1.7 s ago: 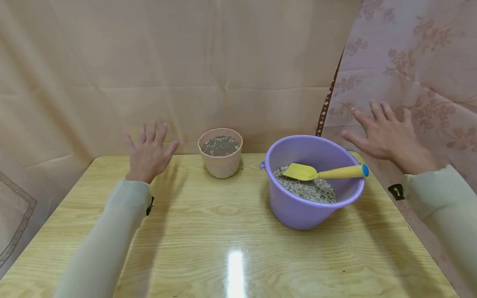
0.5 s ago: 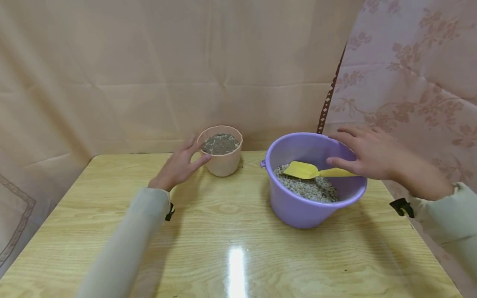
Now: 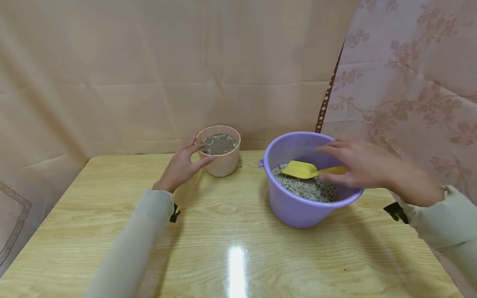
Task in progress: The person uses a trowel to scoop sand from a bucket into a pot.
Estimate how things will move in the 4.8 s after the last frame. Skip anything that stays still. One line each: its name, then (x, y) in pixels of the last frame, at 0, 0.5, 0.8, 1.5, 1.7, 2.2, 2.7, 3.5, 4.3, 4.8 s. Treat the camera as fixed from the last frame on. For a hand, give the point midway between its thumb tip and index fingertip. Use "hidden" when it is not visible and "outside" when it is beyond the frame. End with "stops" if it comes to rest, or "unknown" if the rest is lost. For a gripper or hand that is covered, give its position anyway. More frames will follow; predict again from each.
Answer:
small peach flower pot: (219, 151) (219, 151) (219, 151) (219, 151) (219, 152) (218, 157) (221, 166) (223, 175) (223, 184) (223, 187)
yellow plastic trowel: (319, 172) (319, 172) (319, 172) (318, 173) (318, 173) (318, 173) (319, 173) (322, 173) (327, 173) (333, 173)
left hand: (211, 152) (213, 155) (213, 156) (211, 158) (211, 159) (210, 164) (211, 174) (209, 187) (207, 197) (207, 202)
right hand: (318, 163) (318, 171) (320, 176) (322, 177) (323, 177) (323, 178) (326, 180) (333, 177) (337, 177) (343, 177)

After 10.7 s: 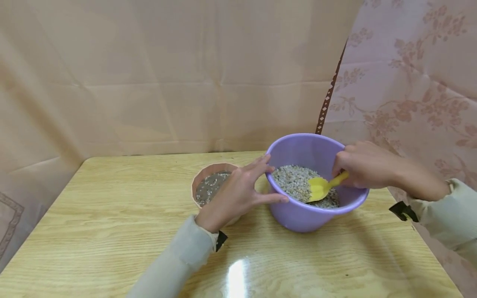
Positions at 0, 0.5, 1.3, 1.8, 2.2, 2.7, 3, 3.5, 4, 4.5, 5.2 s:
yellow plastic trowel: (329, 185) (325, 187) (321, 185) (314, 183) (313, 183) (311, 178) (311, 177) (312, 175) (315, 173) (317, 169) (319, 165)
right hand: (336, 188) (330, 190) (325, 187) (319, 183) (319, 182) (319, 178) (319, 177) (323, 175) (327, 175) (329, 171) (333, 166)

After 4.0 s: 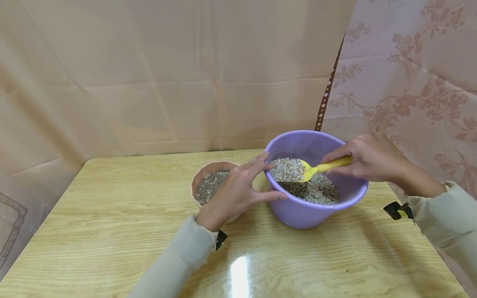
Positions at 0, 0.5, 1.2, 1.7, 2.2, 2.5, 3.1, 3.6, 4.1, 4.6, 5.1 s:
yellow plastic trowel: (314, 170) (315, 166) (318, 161) (321, 159) (320, 154) (320, 153) (317, 154) (311, 156) (301, 157) (290, 161) (283, 162)
left hand: (280, 183) (280, 184) (280, 184) (281, 182) (254, 181) (234, 189) (221, 192) (214, 194) (209, 199) stops
right hand: (325, 171) (327, 167) (332, 163) (335, 160) (336, 156) (336, 155) (333, 156) (326, 157) (316, 158) (303, 160) (295, 161)

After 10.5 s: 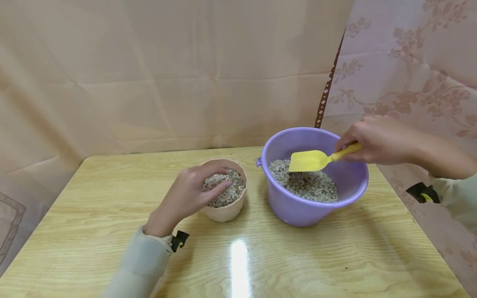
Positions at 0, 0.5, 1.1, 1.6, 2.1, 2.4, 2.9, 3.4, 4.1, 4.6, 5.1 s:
yellow plastic trowel: (327, 159) (335, 162) (338, 166) (337, 165) (328, 168) (327, 170) (326, 169) (324, 171) (321, 172) (318, 172) (315, 172)
left hand: (232, 181) (257, 172) (276, 183) (279, 185) stops
right hand: (339, 159) (345, 164) (349, 165) (345, 164) (338, 167) (337, 167) (334, 169) (332, 170) (329, 173) (325, 174) (322, 173)

